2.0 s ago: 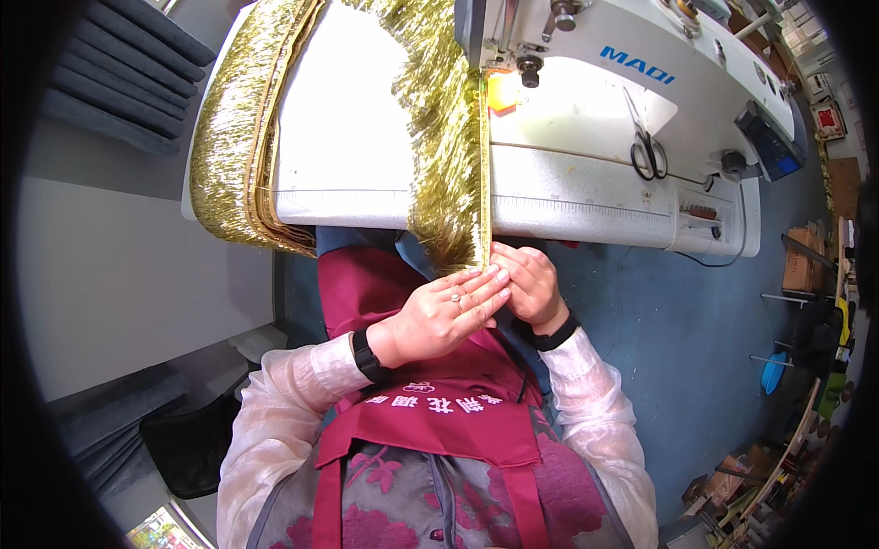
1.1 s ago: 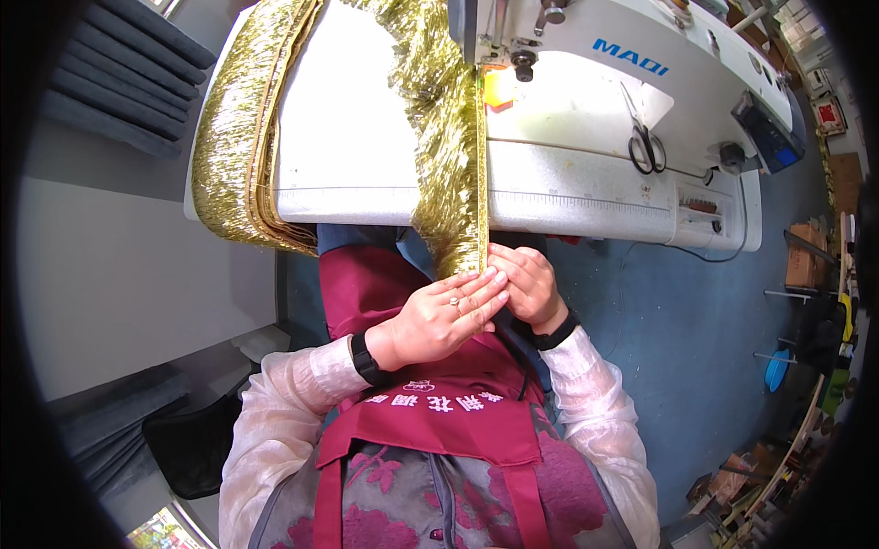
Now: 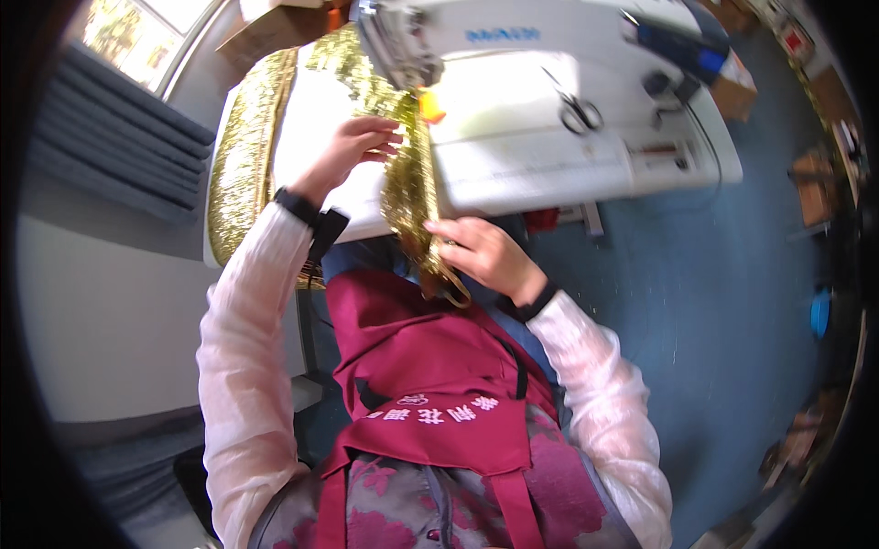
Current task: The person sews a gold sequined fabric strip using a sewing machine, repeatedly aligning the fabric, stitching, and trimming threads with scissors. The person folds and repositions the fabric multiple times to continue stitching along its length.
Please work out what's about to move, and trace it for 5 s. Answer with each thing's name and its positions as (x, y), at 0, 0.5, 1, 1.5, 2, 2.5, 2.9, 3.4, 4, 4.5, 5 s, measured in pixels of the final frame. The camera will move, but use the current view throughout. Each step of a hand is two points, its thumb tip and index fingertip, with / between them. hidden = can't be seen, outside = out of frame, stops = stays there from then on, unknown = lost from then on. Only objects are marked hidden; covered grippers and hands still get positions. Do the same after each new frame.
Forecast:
gold tinsel fringe strip: (408, 172) (379, 128) (380, 141) (385, 143) (368, 130) (372, 154) (380, 158) (386, 165) (385, 166) (393, 157) (395, 149)
narrow gold sequin ribbon: (430, 192) (430, 195) (428, 194) (433, 200) (429, 203) (425, 182) (435, 205) (440, 210) (439, 217) (438, 217) (435, 210)
left hand: (382, 132)/(396, 126) (351, 35)/(349, 20) (352, 61)/(340, 48) (400, 61)/(390, 37) (403, 206)/(436, 177) (422, 246)/(440, 213) (452, 290)/(457, 256) (454, 301)/(462, 266) (455, 306)/(459, 272) (454, 308)/(460, 274) (448, 292)/(455, 258)
right hand: (450, 261)/(445, 252) (445, 270)/(438, 260) (439, 267)/(433, 256) (448, 269)/(441, 257) (445, 254)/(436, 242) (453, 256)/(440, 248) (454, 288)/(457, 279) (458, 298)/(464, 291) (464, 301)/(461, 295) (464, 302)/(461, 295) (453, 291)/(454, 283)

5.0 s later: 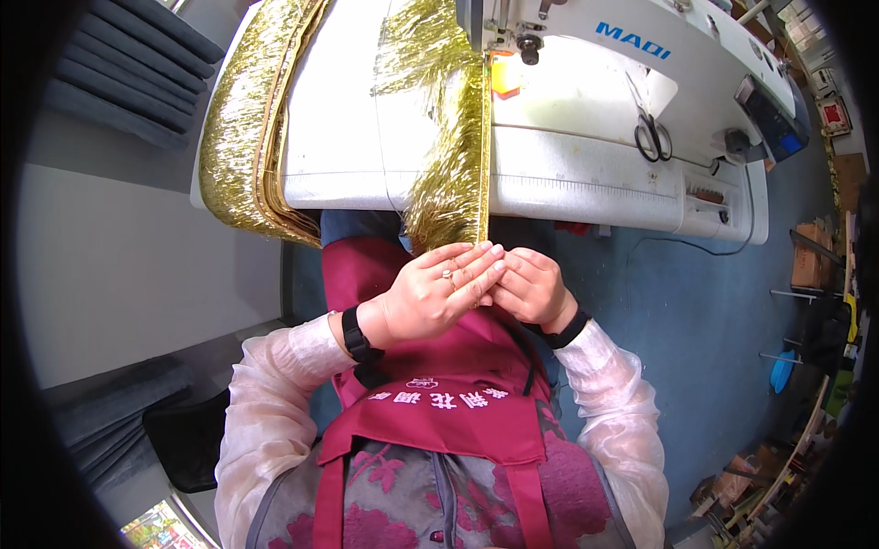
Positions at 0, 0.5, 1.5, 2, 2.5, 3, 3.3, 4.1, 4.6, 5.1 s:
gold tinsel fringe strip: (453, 117) (451, 88) (436, 116) (429, 114) (433, 119) (438, 124) (443, 126) (443, 122) (445, 120) (437, 111)
narrow gold sequin ribbon: (485, 199) (471, 172) (471, 206) (475, 206) (480, 203) (494, 205) (492, 206) (491, 194) (490, 191) (492, 172)
left hand: (483, 295)/(502, 263) (469, 277)/(508, 246) (462, 294)/(487, 275) (476, 296)/(502, 275) (485, 300)/(515, 273) (499, 312)/(523, 276) (496, 312)/(516, 274) unknown
right hand: (484, 292)/(488, 283) (482, 267)/(489, 266) (498, 256)/(489, 246) (481, 215)/(477, 187) (496, 220)/(490, 202) (510, 270)/(505, 256) (508, 269)/(503, 256) (504, 259)/(500, 244) (504, 250)/(499, 236) (506, 224)/(501, 211)

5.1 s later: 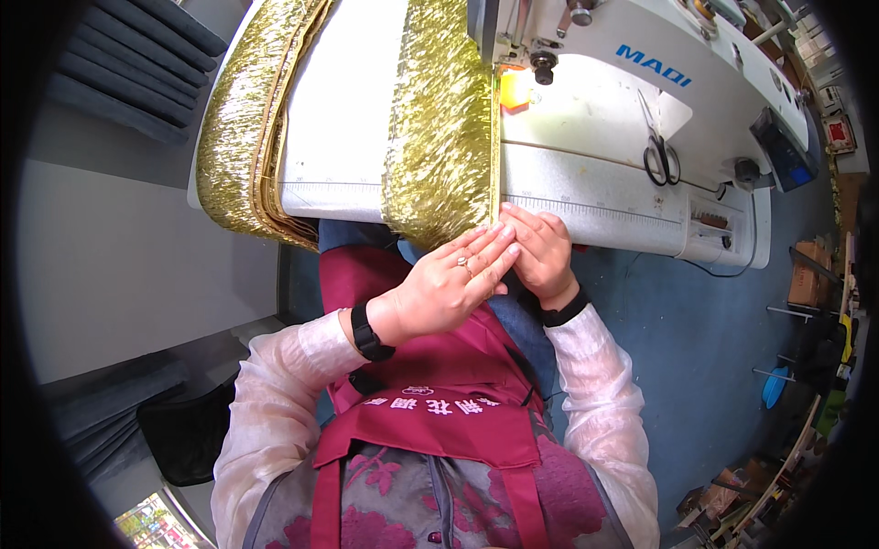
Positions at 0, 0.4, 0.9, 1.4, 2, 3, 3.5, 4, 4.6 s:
gold tinsel fringe strip: (442, 124) (439, 118) (436, 108) (437, 101) (438, 96) (438, 89) (441, 91) (442, 89) (442, 79)
narrow gold sequin ribbon: (496, 189) (495, 175) (493, 161) (482, 203) (512, 193) (484, 190) stops
left hand: (497, 287)/(515, 245) (496, 266)/(515, 223) (492, 245)/(513, 203) (490, 240)/(487, 173) (474, 208)/(485, 177) (480, 170)/(492, 154) (490, 175)/(503, 163) (491, 175)/(506, 164) (490, 155)/(500, 150)
right hand: (507, 243)/(503, 230) (507, 223)/(503, 209) (499, 213)/(503, 188) (540, 184)/(543, 158) (516, 191)/(507, 168) (509, 188)/(508, 169) (504, 204)/(504, 188) (514, 203)/(506, 188) (518, 183)/(506, 163)

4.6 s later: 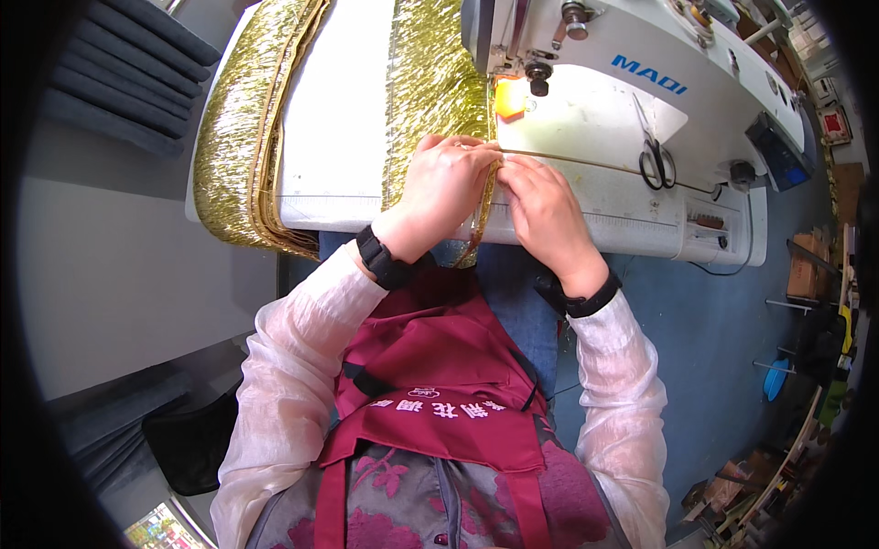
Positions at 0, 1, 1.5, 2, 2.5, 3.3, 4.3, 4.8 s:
gold tinsel fringe strip: (437, 89) (431, 70) (431, 72) (432, 74) (432, 75) (430, 63) (436, 46) (441, 32)
narrow gold sequin ribbon: (486, 203) (487, 194) (496, 192) (497, 196) (496, 197) (495, 198) (494, 199) (492, 185)
left hand: (487, 164)/(497, 158) (483, 131)/(486, 118) (487, 149)/(485, 110) (468, 148)/(481, 132) (466, 147)/(481, 134) (462, 131)/(483, 115) (459, 62)/(471, 56) (488, 70)/(503, 60)
right hand: (515, 192)/(502, 172) (506, 158)/(504, 135) (505, 140)/(500, 129) (504, 161)/(494, 144) (501, 163)/(494, 151) (502, 161)/(496, 147) (501, 159)/(495, 149) (614, 152)/(616, 148)

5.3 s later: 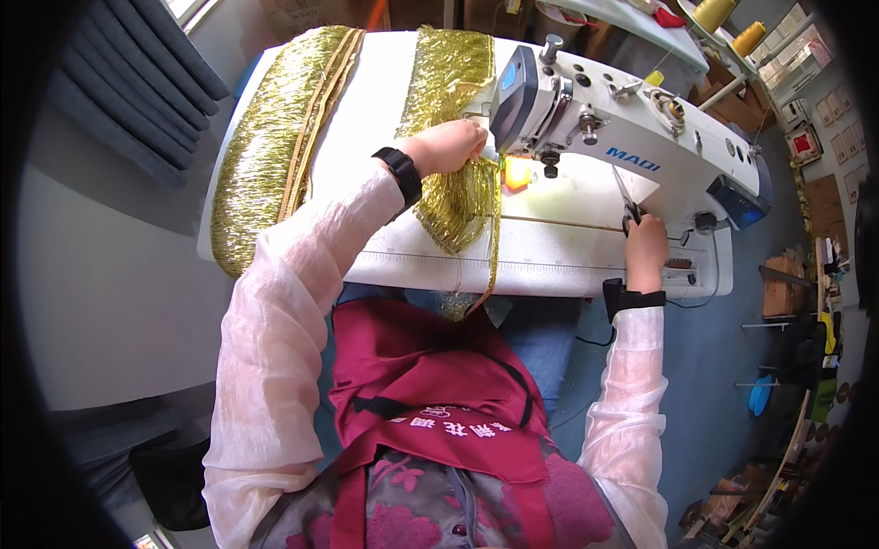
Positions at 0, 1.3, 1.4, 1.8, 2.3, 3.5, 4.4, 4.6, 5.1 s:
gold tinsel fringe strip: (446, 107) (439, 113) (433, 112) (395, 141) (408, 152) (426, 177) stops
narrow gold sequin ribbon: (494, 244) (481, 237) (467, 242) (444, 273) (441, 289) (475, 294) (454, 315) stops
black-handled scissors: (630, 206) (586, 258) (583, 254) (537, 277) (496, 317) (490, 325) (494, 338) (489, 335) (497, 331)
left hand: (464, 152)/(470, 152) (462, 174)/(464, 171) (448, 181)/(450, 179) (426, 247)/(435, 241) (420, 272)/(431, 264) (457, 304)/(462, 297) (452, 318)/(453, 312) stops
right hand: (630, 221)/(641, 221) (574, 283)/(588, 274) (574, 279)/(589, 268) (503, 298)/(517, 280) (472, 357)/(508, 320) (468, 355)/(511, 330) (476, 368)/(516, 328) (480, 366)/(519, 329) (496, 360)/(532, 334)

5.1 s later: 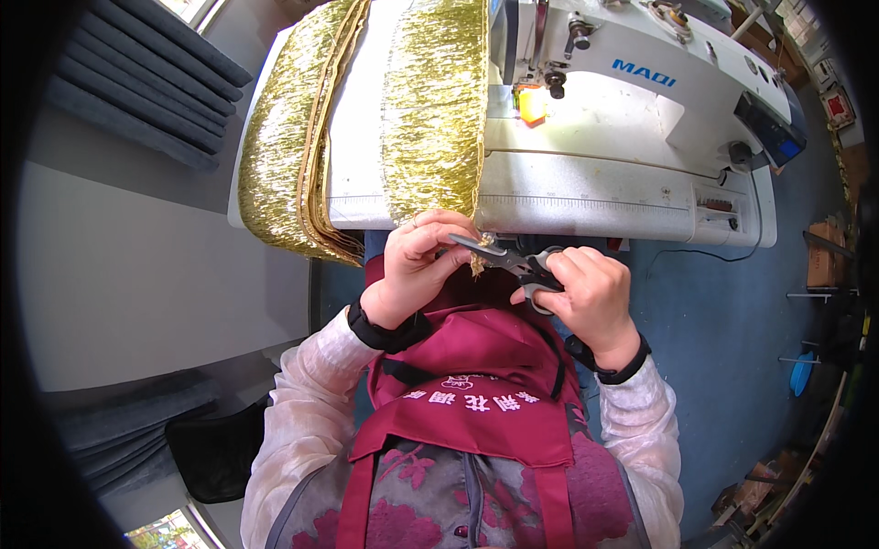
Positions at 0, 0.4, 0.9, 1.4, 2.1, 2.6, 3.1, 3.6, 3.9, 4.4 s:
gold tinsel fringe strip: (434, 110) (437, 106) (438, 110) (440, 111) (438, 113) (441, 108) (442, 93) (438, 91) (431, 95) (345, 76)
narrow gold sequin ribbon: (479, 258) (474, 254) (477, 257) (478, 254) (482, 251) (474, 241) (479, 227) (493, 220) (486, 213) (489, 144)
black-handled scissors: (511, 261) (509, 268) (505, 266) (505, 261) (511, 262) (637, 167) (649, 137) stops
left hand: (470, 251)/(471, 245) (473, 255)/(467, 245) (478, 260)/(471, 249) (479, 257)/(462, 249) (471, 252)/(460, 247) (472, 236)/(462, 235) (476, 218)/(481, 207) (462, 226)/(470, 211) (457, 221)/(462, 208) (278, 37)/(281, 26)
right hand: (519, 301)/(555, 270) (510, 296)/(549, 263) (510, 295)/(547, 254) (509, 295)/(548, 254) (521, 286)/(557, 272) (626, 189)/(650, 193) (644, 138)/(652, 139) (483, 231)/(485, 204) (515, 222)/(510, 203) (560, 204)/(550, 209)

